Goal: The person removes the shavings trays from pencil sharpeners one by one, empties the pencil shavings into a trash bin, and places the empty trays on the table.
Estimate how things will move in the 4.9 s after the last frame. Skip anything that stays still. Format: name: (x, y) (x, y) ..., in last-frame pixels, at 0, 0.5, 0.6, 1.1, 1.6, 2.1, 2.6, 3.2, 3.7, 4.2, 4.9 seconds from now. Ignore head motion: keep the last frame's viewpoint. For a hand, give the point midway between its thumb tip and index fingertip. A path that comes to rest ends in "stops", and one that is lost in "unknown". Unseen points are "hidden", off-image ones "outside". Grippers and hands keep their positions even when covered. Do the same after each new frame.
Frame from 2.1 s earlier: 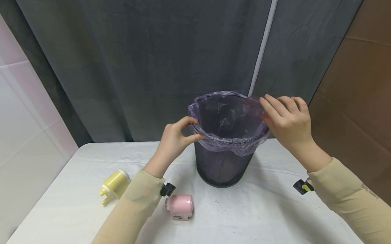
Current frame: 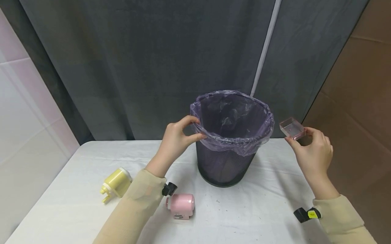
clear pink shavings tray: (292, 129) (291, 138) (290, 140) (285, 150) (281, 158) (278, 165) (277, 169) stops
right hand: (286, 134) (285, 143) (284, 145) (279, 154) (275, 161) (272, 167) (271, 171) stops

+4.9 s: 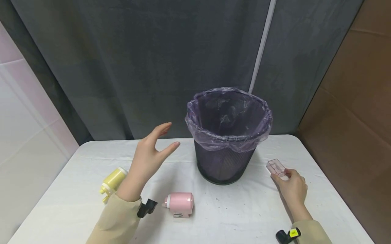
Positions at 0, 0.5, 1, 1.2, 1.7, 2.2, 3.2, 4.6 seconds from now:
left hand: (167, 134) (151, 141) (132, 146) (128, 148) (122, 153) (118, 157) (122, 165) (113, 176)

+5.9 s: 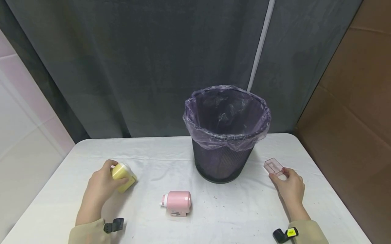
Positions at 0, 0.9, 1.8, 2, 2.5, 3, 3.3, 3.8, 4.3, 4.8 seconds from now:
yellow pencil sharpener: (122, 177) (126, 172) (131, 172) (132, 173) (135, 172) (137, 173) (139, 173) (142, 174) (146, 177) (151, 179)
left hand: (115, 172) (120, 167) (126, 168) (127, 168) (130, 169) (132, 170) (134, 171) (137, 173) (142, 176) (147, 178)
right hand: (268, 171) (268, 171) (269, 171) (268, 171) (269, 170) (272, 168) (271, 166) (273, 161) (272, 158) (267, 159)

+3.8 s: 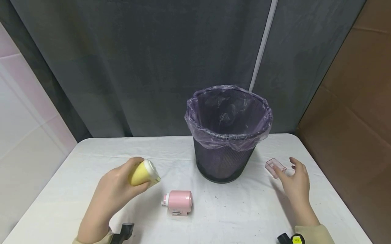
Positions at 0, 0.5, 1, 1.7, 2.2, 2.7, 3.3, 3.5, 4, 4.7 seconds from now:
yellow pencil sharpener: (144, 174) (148, 176) (153, 178) (162, 174) (171, 172) (181, 172) (190, 177) (193, 179) (197, 184) (200, 181)
left hand: (139, 172) (144, 175) (149, 177) (159, 174) (167, 171) (178, 170) (187, 175) (190, 177) (195, 183) (198, 178)
right hand: (274, 161) (273, 158) (268, 160) (253, 160) (239, 162) (222, 169) (208, 177) (204, 181) (200, 186) (203, 185)

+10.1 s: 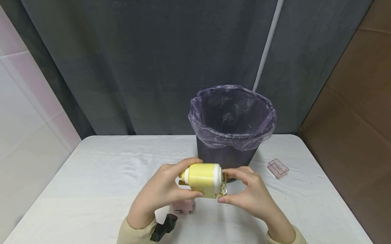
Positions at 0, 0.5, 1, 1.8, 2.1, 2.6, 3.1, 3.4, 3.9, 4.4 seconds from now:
yellow pencil sharpener: (202, 179) (201, 178) (185, 169) (178, 164) (173, 163) (169, 163) (169, 163) (168, 165) (166, 167) (165, 170)
clear yellow shavings tray: (222, 186) (223, 184) (224, 177) (227, 176) (228, 175) (228, 175) (229, 175) (229, 174) (230, 174) (233, 173)
left hand: (194, 179) (191, 177) (178, 170) (170, 164) (166, 164) (162, 163) (161, 163) (161, 165) (160, 167) (159, 169)
right hand: (211, 187) (214, 185) (222, 179) (224, 178) (225, 178) (225, 177) (226, 177) (227, 176) (227, 176) (230, 176)

